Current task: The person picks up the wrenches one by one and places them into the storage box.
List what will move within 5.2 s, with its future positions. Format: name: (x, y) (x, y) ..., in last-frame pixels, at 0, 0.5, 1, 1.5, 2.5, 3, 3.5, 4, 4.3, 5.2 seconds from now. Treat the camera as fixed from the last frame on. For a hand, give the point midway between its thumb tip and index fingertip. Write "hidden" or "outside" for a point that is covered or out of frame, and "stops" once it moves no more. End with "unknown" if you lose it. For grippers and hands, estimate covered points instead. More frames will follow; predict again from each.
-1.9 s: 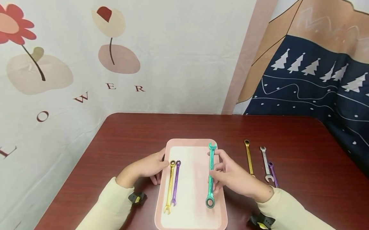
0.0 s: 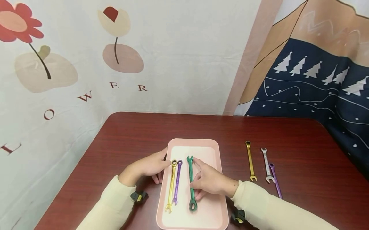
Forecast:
green combination wrench: (191, 183) (186, 182) (186, 180) (187, 190) stops
gold combination wrench: (250, 160) (250, 160) (250, 160) (250, 160) (250, 160) (250, 160) (250, 160) (250, 160) (250, 160) (262, 168)
left hand: (167, 156) (167, 155) (167, 155) (167, 155) (167, 155) (169, 157) (168, 157) (171, 163) stops
right hand: (186, 172) (182, 174) (179, 178) (178, 181) (199, 169) (226, 158) (242, 156) (256, 165) (253, 165) (250, 168)

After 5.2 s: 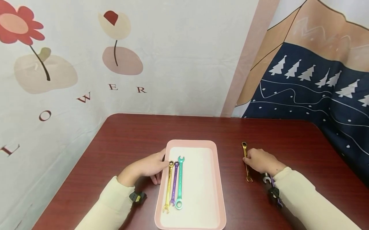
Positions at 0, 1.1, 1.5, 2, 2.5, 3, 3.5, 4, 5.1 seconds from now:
gold combination wrench: (247, 162) (249, 162) (250, 163) (250, 164) (249, 163) (242, 163) (232, 164) (224, 170) (202, 179)
right hand: (242, 164) (243, 162) (244, 162) (245, 162) (243, 161) (237, 162) (227, 164) (216, 170) (194, 175)

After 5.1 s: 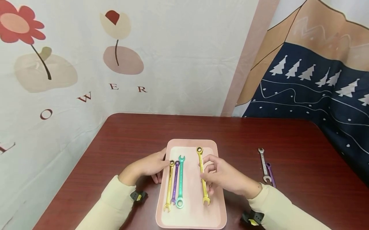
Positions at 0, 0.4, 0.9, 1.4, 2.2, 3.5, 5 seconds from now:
gold combination wrench: (203, 176) (197, 179) (194, 180) (193, 181) (187, 183) stops
right hand: (195, 173) (189, 175) (186, 174) (185, 173) (183, 175) (196, 168) (250, 168)

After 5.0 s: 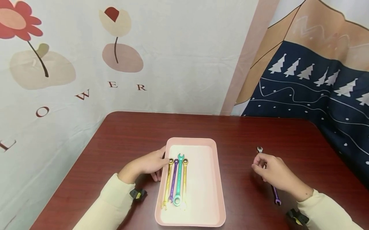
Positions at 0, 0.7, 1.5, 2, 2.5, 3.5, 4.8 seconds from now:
purple combination wrench: (274, 188) (274, 188) (273, 184) (273, 184) (275, 183) (278, 180) (259, 174)
right hand: (249, 167) (265, 171) (267, 177) (266, 177) (268, 177) (266, 172) (246, 165)

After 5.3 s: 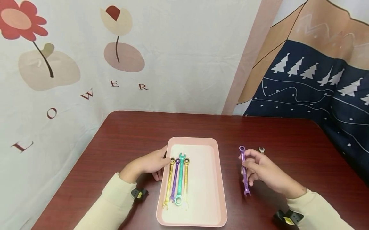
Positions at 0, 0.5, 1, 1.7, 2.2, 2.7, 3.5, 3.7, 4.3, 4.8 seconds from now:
purple combination wrench: (244, 171) (238, 172) (227, 172) (210, 175) (203, 179) (197, 182) (196, 187) stops
right hand: (235, 163) (230, 166) (219, 166) (204, 169) (198, 175) (191, 179) (190, 176) stops

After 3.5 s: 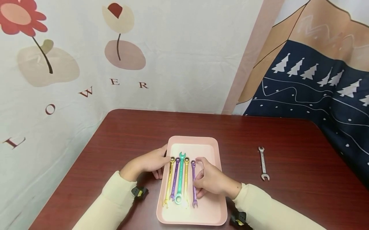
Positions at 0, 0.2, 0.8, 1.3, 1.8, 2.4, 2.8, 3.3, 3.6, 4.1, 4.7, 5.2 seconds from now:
right hand: (188, 172) (188, 171) (186, 172) (188, 171) (186, 172) (195, 166) (204, 163) (218, 160) (230, 158) (248, 157) (259, 161) (258, 163)

